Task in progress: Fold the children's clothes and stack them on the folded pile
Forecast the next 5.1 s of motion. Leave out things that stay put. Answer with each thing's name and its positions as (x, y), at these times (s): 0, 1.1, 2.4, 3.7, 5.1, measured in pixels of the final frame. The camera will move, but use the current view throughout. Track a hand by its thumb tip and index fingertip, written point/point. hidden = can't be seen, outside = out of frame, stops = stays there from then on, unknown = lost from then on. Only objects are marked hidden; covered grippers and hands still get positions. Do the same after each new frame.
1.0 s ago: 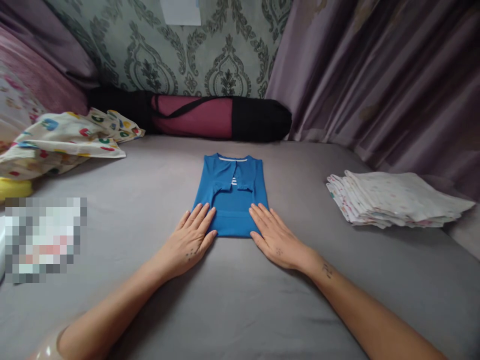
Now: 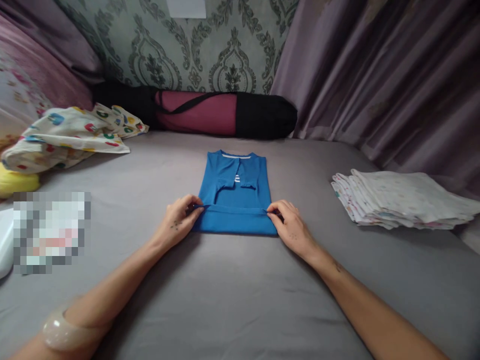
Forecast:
left hand: (202, 207)/(203, 207) (226, 236)/(231, 212) (227, 239)/(232, 216) (220, 236)/(224, 212) (210, 227)/(220, 219)
right hand: (271, 213)/(267, 214) (249, 243)/(237, 221) (244, 248)/(235, 223) (255, 238)/(249, 213) (270, 223)/(251, 212)

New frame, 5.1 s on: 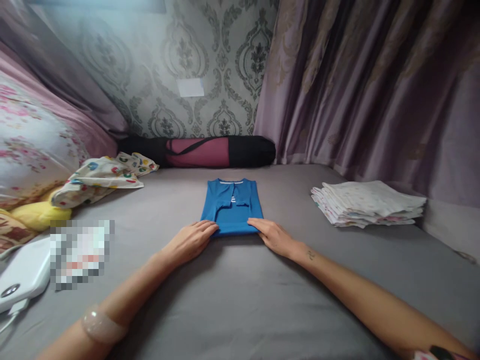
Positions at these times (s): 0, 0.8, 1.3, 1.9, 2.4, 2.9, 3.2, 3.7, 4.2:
blue child's T-shirt: (233, 207) (231, 237) (230, 229) (231, 222) stops
left hand: (213, 236)/(221, 231) (182, 273)/(209, 265) (205, 219)/(205, 222) (204, 208)/(205, 209) (205, 207)/(202, 209) (205, 206)/(200, 209) (203, 210)/(197, 215) (202, 233)/(197, 227) (198, 231)/(195, 227)
right hand: (262, 231)/(246, 223) (279, 265)/(251, 262) (260, 218)/(260, 222) (255, 204)/(257, 207) (255, 203)/(258, 206) (255, 202)/(259, 206) (261, 205)/(261, 213) (263, 227)/(262, 222) (265, 228)/(264, 224)

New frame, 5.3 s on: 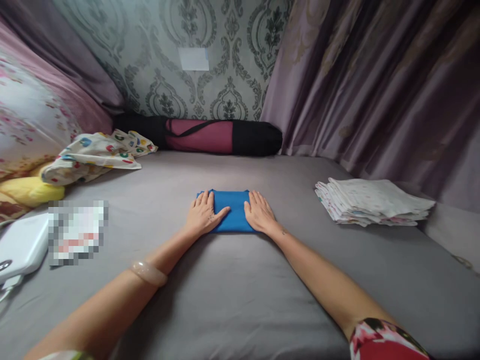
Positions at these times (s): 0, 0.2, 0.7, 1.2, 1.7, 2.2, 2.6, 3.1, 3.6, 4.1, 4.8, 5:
left hand: (228, 207)/(212, 192) (225, 207)/(213, 193) (212, 206)/(208, 195) (190, 191)/(196, 189) (181, 189)/(191, 189) (195, 193)/(200, 189) (214, 211)/(214, 199) unknown
right hand: (246, 203)/(251, 193) (247, 204)/(252, 193) (238, 204)/(240, 194) (217, 205)/(222, 194) (191, 205)/(199, 192) (206, 203)/(209, 189) (218, 209)/(222, 197) (242, 205)/(247, 193) (244, 203)/(249, 192) (233, 211)/(235, 198) (249, 198)/(251, 196) (250, 197)/(252, 195)

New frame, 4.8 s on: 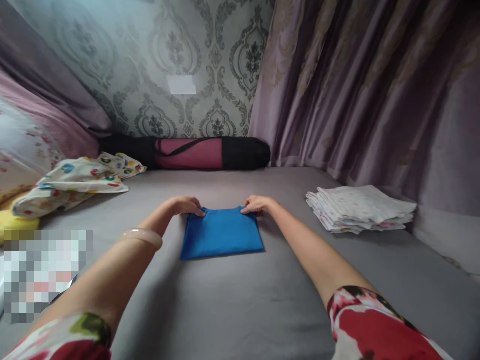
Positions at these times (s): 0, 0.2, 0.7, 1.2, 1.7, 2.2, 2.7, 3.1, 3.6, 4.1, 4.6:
blue child's T-shirt: (223, 232) (222, 231) (223, 185) (221, 222) stops
left hand: (206, 216)/(201, 213) (206, 215)/(201, 212) (196, 185)/(201, 177) (186, 235)/(204, 228) (224, 224)/(222, 211) (219, 217)/(213, 203) (201, 206)/(200, 202) (181, 200)/(190, 199) (185, 201)/(192, 201) (189, 212)/(186, 212) (203, 218)/(194, 222)
right hand: (242, 214)/(243, 212) (242, 214)/(244, 211) (253, 188)/(244, 182) (257, 230)/(241, 232) (226, 219)/(224, 208) (233, 211)/(237, 200) (230, 209)/(235, 199) (211, 215)/(216, 203) (188, 221)/(193, 209) (256, 210)/(254, 210) (249, 217)/(249, 217)

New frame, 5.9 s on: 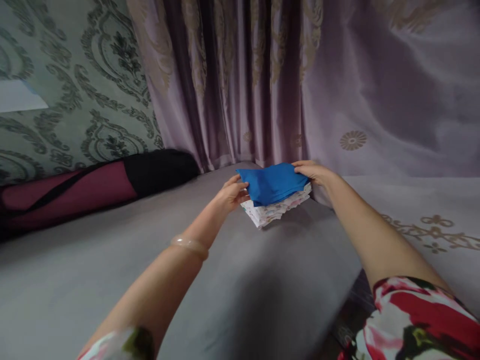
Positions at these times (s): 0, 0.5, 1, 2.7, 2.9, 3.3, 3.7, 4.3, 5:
blue child's T-shirt: (273, 183) (280, 179) (275, 187) hidden hidden hidden hidden hidden (241, 198)
left hand: (251, 184)/(247, 175) (262, 188)/(251, 179) (262, 196)/(264, 190) (50, 291)/(45, 284) (49, 291)/(46, 285) outside outside unknown
right hand: (295, 173)/(287, 168) (299, 168)/(293, 163) (300, 177)/(292, 177) (210, 209)/(209, 198) (159, 257)/(163, 243) (93, 323)/(101, 294) stops

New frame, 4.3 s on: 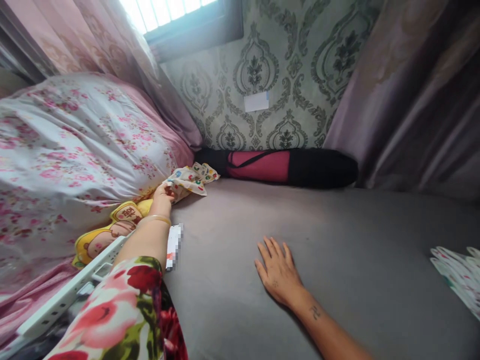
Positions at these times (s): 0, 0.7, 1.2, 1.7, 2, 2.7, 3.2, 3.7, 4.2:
white child's shirt with colorful print: (192, 180) (202, 176) (252, 192) (289, 213) (331, 257) (339, 264) (338, 266) (331, 254) (293, 205)
right hand: (258, 261)/(258, 244) (259, 262)/(259, 245) (277, 246)/(271, 224) (394, 226)/(371, 237) (433, 242)/(466, 294) (397, 244)/(378, 244) (417, 258)/(389, 250) (401, 230)/(382, 232) (406, 186)/(378, 191)

